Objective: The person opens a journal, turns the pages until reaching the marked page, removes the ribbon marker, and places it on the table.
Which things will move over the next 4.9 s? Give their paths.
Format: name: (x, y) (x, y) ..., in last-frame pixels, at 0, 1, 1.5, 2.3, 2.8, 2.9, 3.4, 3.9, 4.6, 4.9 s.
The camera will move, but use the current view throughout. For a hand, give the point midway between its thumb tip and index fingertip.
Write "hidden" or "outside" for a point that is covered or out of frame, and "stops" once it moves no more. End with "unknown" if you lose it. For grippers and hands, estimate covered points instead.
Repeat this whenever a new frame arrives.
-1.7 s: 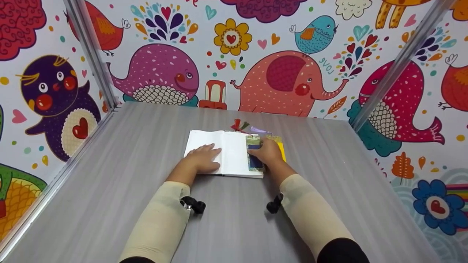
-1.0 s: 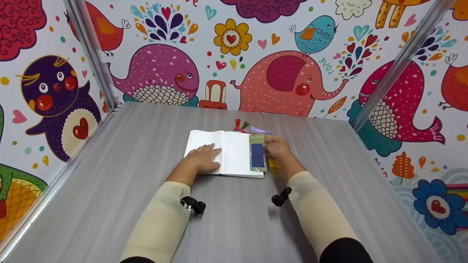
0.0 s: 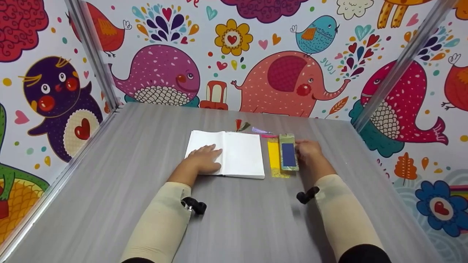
right hand: (296, 148) (302, 151) (302, 151) (286, 145) (267, 147) (262, 149) (246, 156) (242, 164) (244, 170) (246, 170)

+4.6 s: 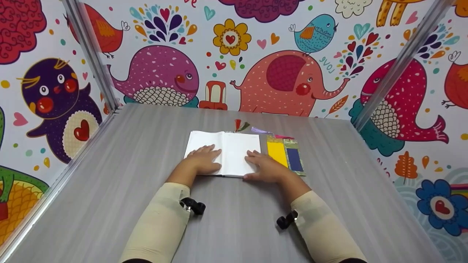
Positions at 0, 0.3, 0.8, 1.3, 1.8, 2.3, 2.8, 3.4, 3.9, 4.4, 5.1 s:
right hand: (243, 170) (245, 170) (249, 165) (246, 157) (245, 153) (245, 153) (245, 161) (243, 165) (244, 168) (247, 171) (249, 158)

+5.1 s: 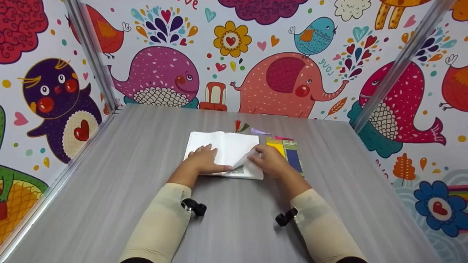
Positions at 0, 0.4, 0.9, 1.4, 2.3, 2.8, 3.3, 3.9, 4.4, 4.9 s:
cream bookmark with patterned ends: (236, 169) (236, 169) (236, 169) (236, 169) (236, 169) (232, 154) (232, 153) (240, 155) (249, 155) (251, 156)
right hand: (248, 159) (243, 149) (238, 146) (237, 141) (235, 146) (228, 149) (226, 152) (234, 154) (240, 155) (243, 152)

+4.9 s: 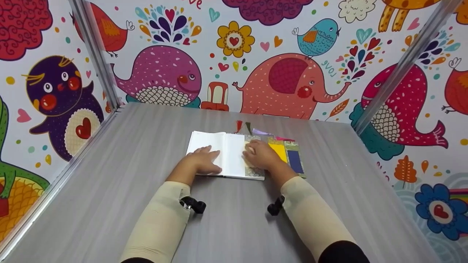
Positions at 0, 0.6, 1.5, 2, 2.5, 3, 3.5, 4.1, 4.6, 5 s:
cream bookmark with patterned ends: (254, 156) (255, 156) (266, 151) (288, 152) (304, 154) (313, 159) stops
right hand: (244, 152) (256, 151) (273, 146) (294, 146) (311, 149) (320, 154) (319, 157) (312, 150) (286, 145) (265, 148)

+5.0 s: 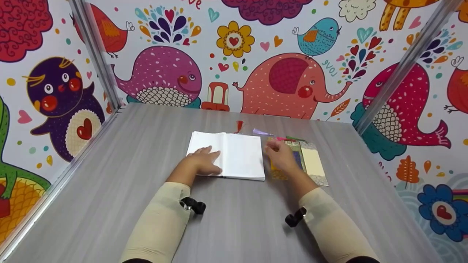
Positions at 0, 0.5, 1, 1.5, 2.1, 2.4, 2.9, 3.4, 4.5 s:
right hand: (266, 149) (248, 157) (245, 165) (246, 171) (254, 165) (253, 158) (252, 156) (254, 152) unknown

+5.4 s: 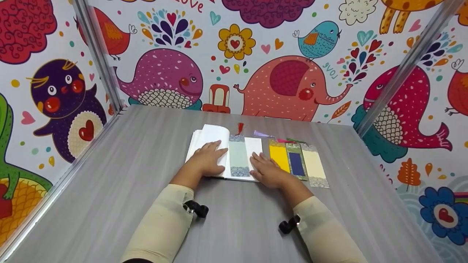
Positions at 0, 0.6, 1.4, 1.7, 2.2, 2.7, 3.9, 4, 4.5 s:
pale green bookmark with red tassel: (238, 156) (238, 156) (234, 155) (234, 155) (243, 156) (251, 158) (255, 157) (257, 157) (275, 150)
right hand: (249, 168) (249, 168) (230, 160) (228, 160) (236, 161) (243, 161) (265, 154) (266, 154) (285, 148)

